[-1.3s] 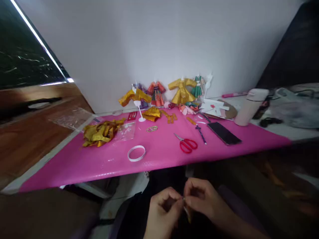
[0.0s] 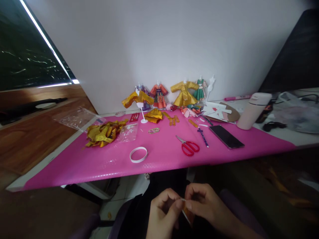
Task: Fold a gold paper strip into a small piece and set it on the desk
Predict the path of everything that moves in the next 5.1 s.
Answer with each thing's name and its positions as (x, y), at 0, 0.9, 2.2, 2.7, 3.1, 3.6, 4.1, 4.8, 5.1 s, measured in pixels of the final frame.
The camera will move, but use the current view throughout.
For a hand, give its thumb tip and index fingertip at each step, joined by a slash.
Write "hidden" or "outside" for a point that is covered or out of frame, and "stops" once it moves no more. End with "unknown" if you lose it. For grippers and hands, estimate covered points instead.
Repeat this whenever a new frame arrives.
gold paper strip with white edges: (187, 212) (184, 211) (178, 201) (184, 207) (185, 207) (186, 208) (188, 212) (188, 213) (189, 216)
left hand: (184, 199)/(180, 210) (182, 195)/(177, 209) (171, 186)/(171, 197) (182, 192)/(178, 205) (186, 196)/(180, 206) (189, 198)/(181, 208) (190, 201)/(182, 208) (191, 200)/(185, 208) (192, 201)/(186, 212)
right hand: (183, 204)/(188, 208) (182, 208)/(189, 214) (182, 211)/(187, 215) (181, 203)/(187, 210) (181, 204)/(188, 210) (184, 202)/(187, 204) (185, 201)/(189, 205) (186, 201)/(190, 203) (186, 203)/(190, 205)

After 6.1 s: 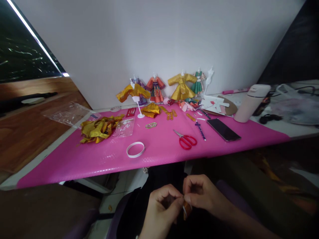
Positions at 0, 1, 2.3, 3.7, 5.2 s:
gold paper strip with white edges: (186, 209) (187, 210) (184, 199) (187, 207) (188, 209)
left hand: (189, 198)/(184, 208) (189, 197)/(182, 207) (182, 195)/(181, 206) (189, 197)/(183, 207) (192, 199)/(185, 208)
right hand: (183, 200)/(189, 200) (182, 199)/(188, 200) (189, 193)/(188, 200) (189, 202)/(192, 209) (188, 200)/(191, 204)

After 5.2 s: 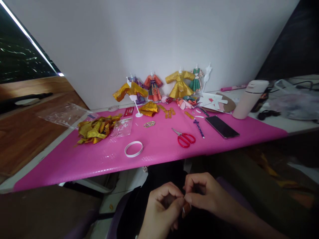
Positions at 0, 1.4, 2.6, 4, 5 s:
gold paper strip with white edges: (186, 208) (189, 214) (187, 210) (185, 199) (186, 201)
left hand: (190, 197)/(183, 206) (191, 206)/(188, 215) (188, 200)/(183, 210) (182, 197)/(183, 203) (185, 198)/(184, 205)
right hand: (186, 199)/(189, 202) (188, 208)/(193, 209) (187, 201)/(189, 201) (193, 191)/(191, 202) (193, 191)/(191, 203)

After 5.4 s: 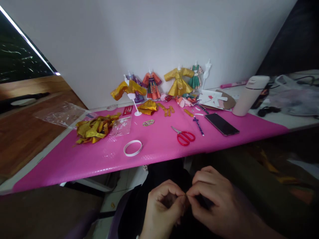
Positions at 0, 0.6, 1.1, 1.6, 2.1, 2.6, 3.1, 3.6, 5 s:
gold paper strip with white edges: (186, 202) (187, 202) (188, 203) (186, 205) (182, 191) (185, 196) (186, 200) (182, 196) (182, 197)
left hand: (187, 198)/(184, 205) (190, 198)/(184, 203) (187, 193)/(182, 201) (187, 192)/(182, 203) (189, 195)/(183, 198) (190, 201)/(184, 206) (192, 200)/(185, 210) (191, 197)/(182, 207) (194, 201)/(184, 209)
right hand: (195, 191)/(193, 203) (195, 192)/(194, 203) (190, 194)/(189, 201) (190, 198)/(192, 206) (186, 191)/(191, 199) (187, 191)/(192, 198) (188, 192)/(193, 199) (187, 196)/(193, 200) (188, 201)/(192, 203)

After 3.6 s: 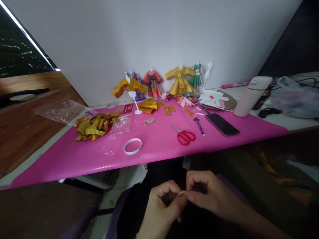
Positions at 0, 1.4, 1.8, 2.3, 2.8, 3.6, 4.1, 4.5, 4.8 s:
left hand: (191, 196)/(182, 205) (194, 200)/(184, 208) (193, 201)/(185, 208) (190, 202)/(183, 211) (187, 201)/(181, 210) (183, 198)/(181, 207) (183, 200)/(184, 209) stops
right hand: (187, 195)/(193, 199) (187, 200)/(192, 202) (188, 201)/(191, 203) (188, 202)/(192, 204) (187, 204)/(191, 203) (193, 192)/(190, 205) (196, 194)/(191, 207) (195, 194)/(195, 208) (196, 194)/(196, 208)

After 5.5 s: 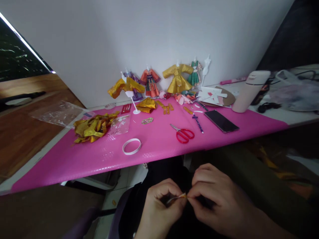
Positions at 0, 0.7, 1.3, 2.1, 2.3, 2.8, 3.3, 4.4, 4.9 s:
gold paper strip with white edges: (180, 197) (180, 198) (182, 198) (182, 193) (182, 184) (176, 178) (177, 177) (183, 187) (180, 189)
left hand: (184, 200)/(184, 208) (185, 201)/(184, 209) (188, 198)/(181, 209) (186, 188)/(182, 200) (182, 183)/(181, 184) (257, 225)/(254, 212) unknown
right hand: (194, 191)/(193, 205) (195, 191)/(194, 204) (194, 185)/(192, 200) (185, 183)/(188, 191) (184, 176)/(188, 182) (175, 169)/(174, 165) (174, 170)/(173, 165) (184, 184)/(191, 191) (185, 186)/(189, 191)

